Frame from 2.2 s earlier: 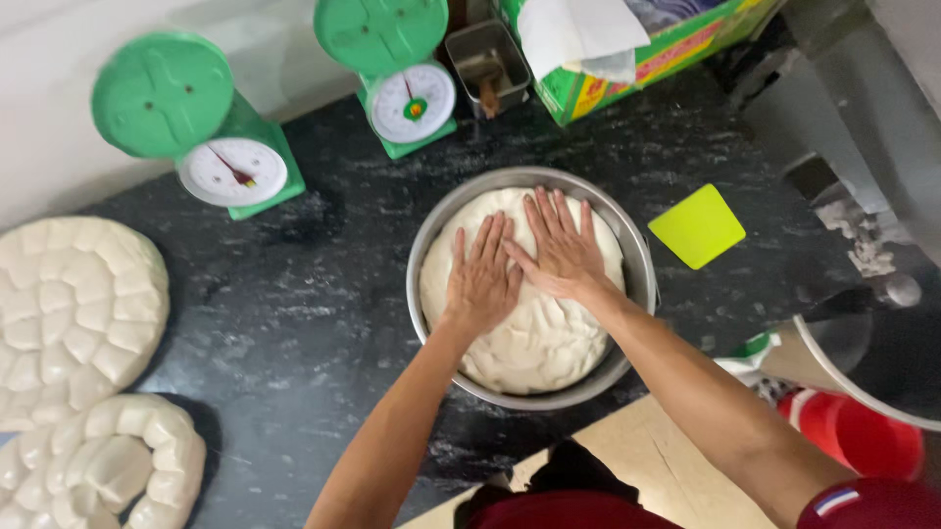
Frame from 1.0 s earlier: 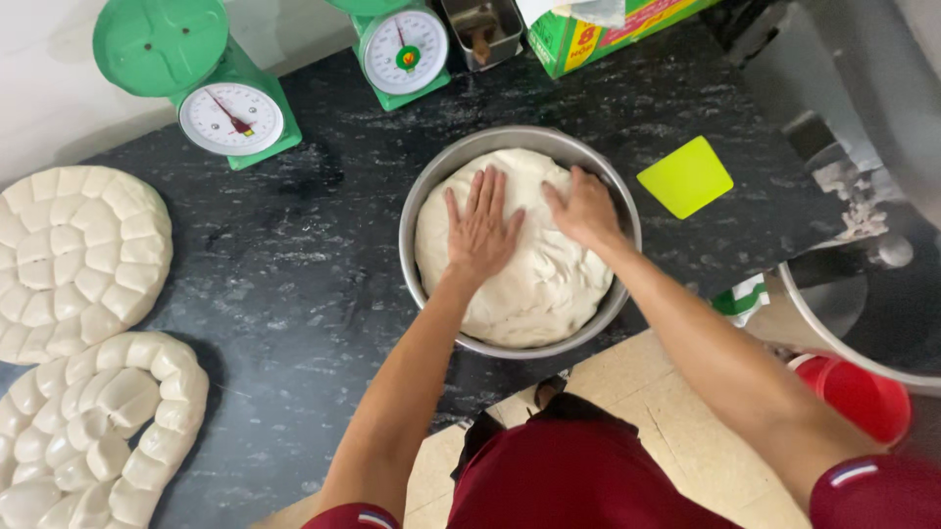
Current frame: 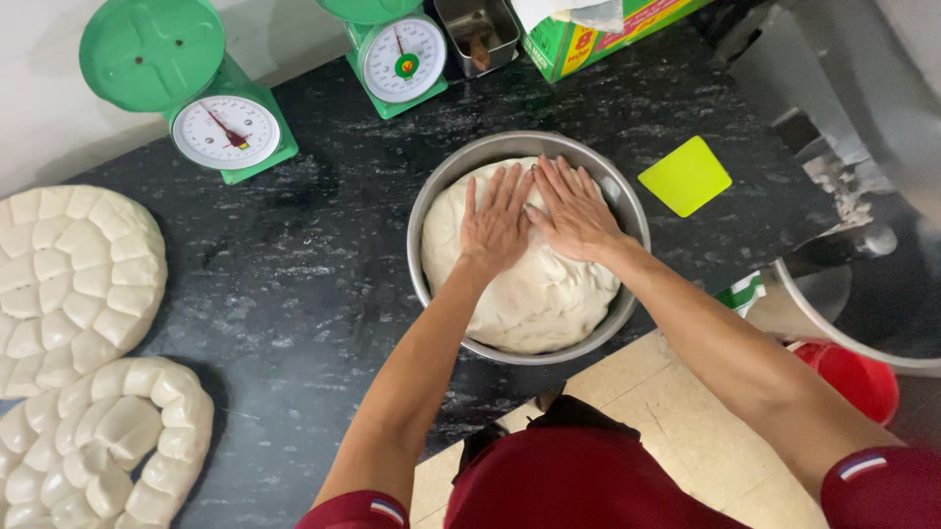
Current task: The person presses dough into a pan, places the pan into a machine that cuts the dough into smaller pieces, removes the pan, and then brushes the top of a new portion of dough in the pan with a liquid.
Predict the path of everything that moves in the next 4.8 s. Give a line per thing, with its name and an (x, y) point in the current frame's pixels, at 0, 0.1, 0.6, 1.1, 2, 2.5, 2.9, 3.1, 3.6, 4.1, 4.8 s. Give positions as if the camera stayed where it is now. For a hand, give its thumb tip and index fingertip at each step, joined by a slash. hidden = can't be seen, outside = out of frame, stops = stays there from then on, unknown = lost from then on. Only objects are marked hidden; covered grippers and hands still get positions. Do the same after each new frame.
left hand: (526, 211)/(523, 166) (524, 218)/(524, 172) (484, 208)/(454, 184) (485, 252)/(437, 234) (471, 246)/(434, 236) (454, 174)/(413, 148) (477, 238)/(430, 205) (524, 276)/(489, 233) (499, 221)/(483, 173) (535, 229)/(539, 188) (530, 225)/(515, 188)
right hand: (531, 212)/(541, 166) (526, 217)/(539, 170) (501, 208)/(507, 160) (466, 230)/(453, 190) (502, 220)/(504, 175) (622, 190)/(627, 159) (628, 185)/(628, 166) (570, 149)/(562, 120) (501, 199)/(505, 148) (538, 222)/(557, 176) (616, 189)/(614, 183)

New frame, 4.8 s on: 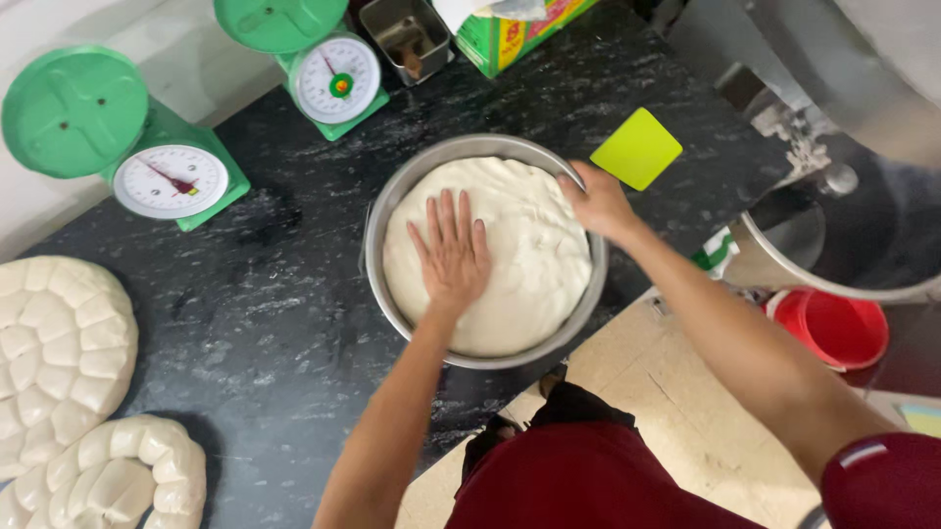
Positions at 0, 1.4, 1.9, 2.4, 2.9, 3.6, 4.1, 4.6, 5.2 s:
round metal pan of dough: (487, 251) (500, 251) (505, 246) (512, 248) stops
left hand: (480, 225)/(460, 190) (500, 206)/(503, 170) (509, 218)/(481, 181) (503, 203)/(506, 166) (511, 225)/(502, 178) (475, 217)/(461, 190) (434, 229)/(418, 213) (394, 264)/(373, 246) (389, 246)/(372, 238)
right hand: (559, 177)/(558, 172) (585, 193)/(598, 162) (561, 158)/(555, 131) (518, 199)/(525, 168) (507, 222)/(527, 173) (526, 228)/(552, 192) (470, 225)/(478, 174) (443, 269)/(433, 220) (442, 276)/(410, 239)

